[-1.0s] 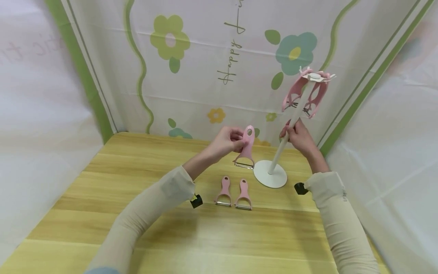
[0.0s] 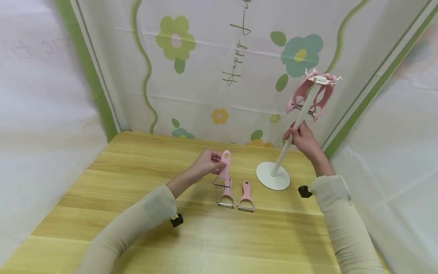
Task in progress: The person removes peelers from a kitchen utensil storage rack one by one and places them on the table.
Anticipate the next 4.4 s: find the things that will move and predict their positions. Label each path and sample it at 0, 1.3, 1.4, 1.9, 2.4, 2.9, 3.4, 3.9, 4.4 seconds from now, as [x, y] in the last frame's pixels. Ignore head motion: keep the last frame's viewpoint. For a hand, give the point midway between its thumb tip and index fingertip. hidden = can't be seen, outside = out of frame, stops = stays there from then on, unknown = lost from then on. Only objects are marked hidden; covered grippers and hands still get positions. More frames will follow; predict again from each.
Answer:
pink peeler: [223, 170] [209, 188] [208, 188] [208, 190] stops
left hand: [226, 165] [211, 181] [210, 182] [209, 185] [209, 182] [205, 174] [205, 165] [208, 165] [209, 165]
right hand: [291, 128] [291, 128] [291, 127] [292, 128] [292, 127] [291, 125] [295, 118] [294, 120] [294, 123]

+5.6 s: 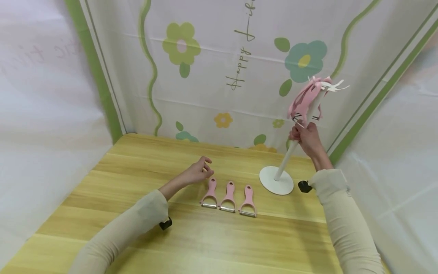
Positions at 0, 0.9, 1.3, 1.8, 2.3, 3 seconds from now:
left hand: [212, 168] [233, 167] [258, 158] [285, 127] [305, 106] [311, 102]

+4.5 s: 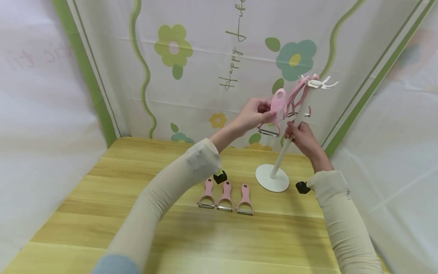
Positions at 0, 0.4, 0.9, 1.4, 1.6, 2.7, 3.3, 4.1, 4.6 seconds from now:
pink peeler: [274, 113] [263, 123] [249, 136] [237, 147] [234, 150] [211, 165] [199, 172] [189, 185] [188, 188]
left hand: [278, 113] [267, 126] [253, 140] [240, 151] [237, 154] [213, 169] [200, 176] [189, 185] [187, 189]

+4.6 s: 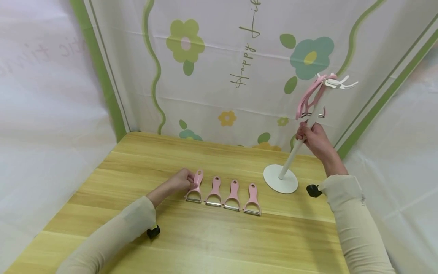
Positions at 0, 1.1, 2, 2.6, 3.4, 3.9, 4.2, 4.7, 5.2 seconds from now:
pink peeler: [306, 97] [306, 97] [308, 97] [310, 98] [311, 99] [313, 101] [313, 103] [318, 105] [326, 106]
left hand: [195, 187] [196, 185] [192, 175] [198, 171] [214, 167] [228, 164] [235, 161] [239, 158] [241, 158]
right hand: [303, 126] [306, 119] [305, 120] [303, 120] [300, 116] [302, 117] [301, 117] [302, 120] [306, 122]

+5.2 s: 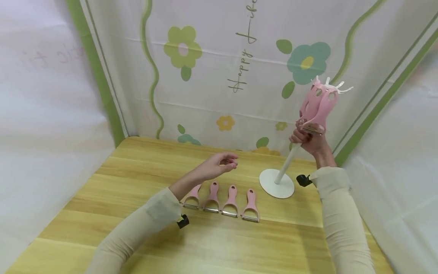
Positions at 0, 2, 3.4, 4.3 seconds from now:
left hand: [238, 163] [302, 125] [329, 108] [326, 107]

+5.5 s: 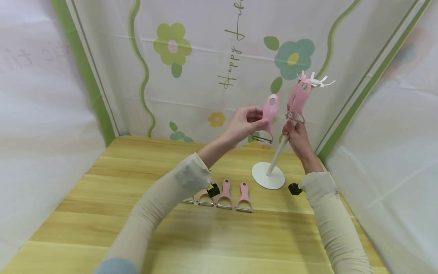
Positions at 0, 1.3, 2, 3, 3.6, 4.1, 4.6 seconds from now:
pink peeler: [268, 119] [236, 130] [222, 137] [205, 148] [188, 155] [178, 166] [172, 178]
left hand: [270, 118] [237, 129] [223, 137] [205, 149] [188, 155] [178, 165] [172, 173]

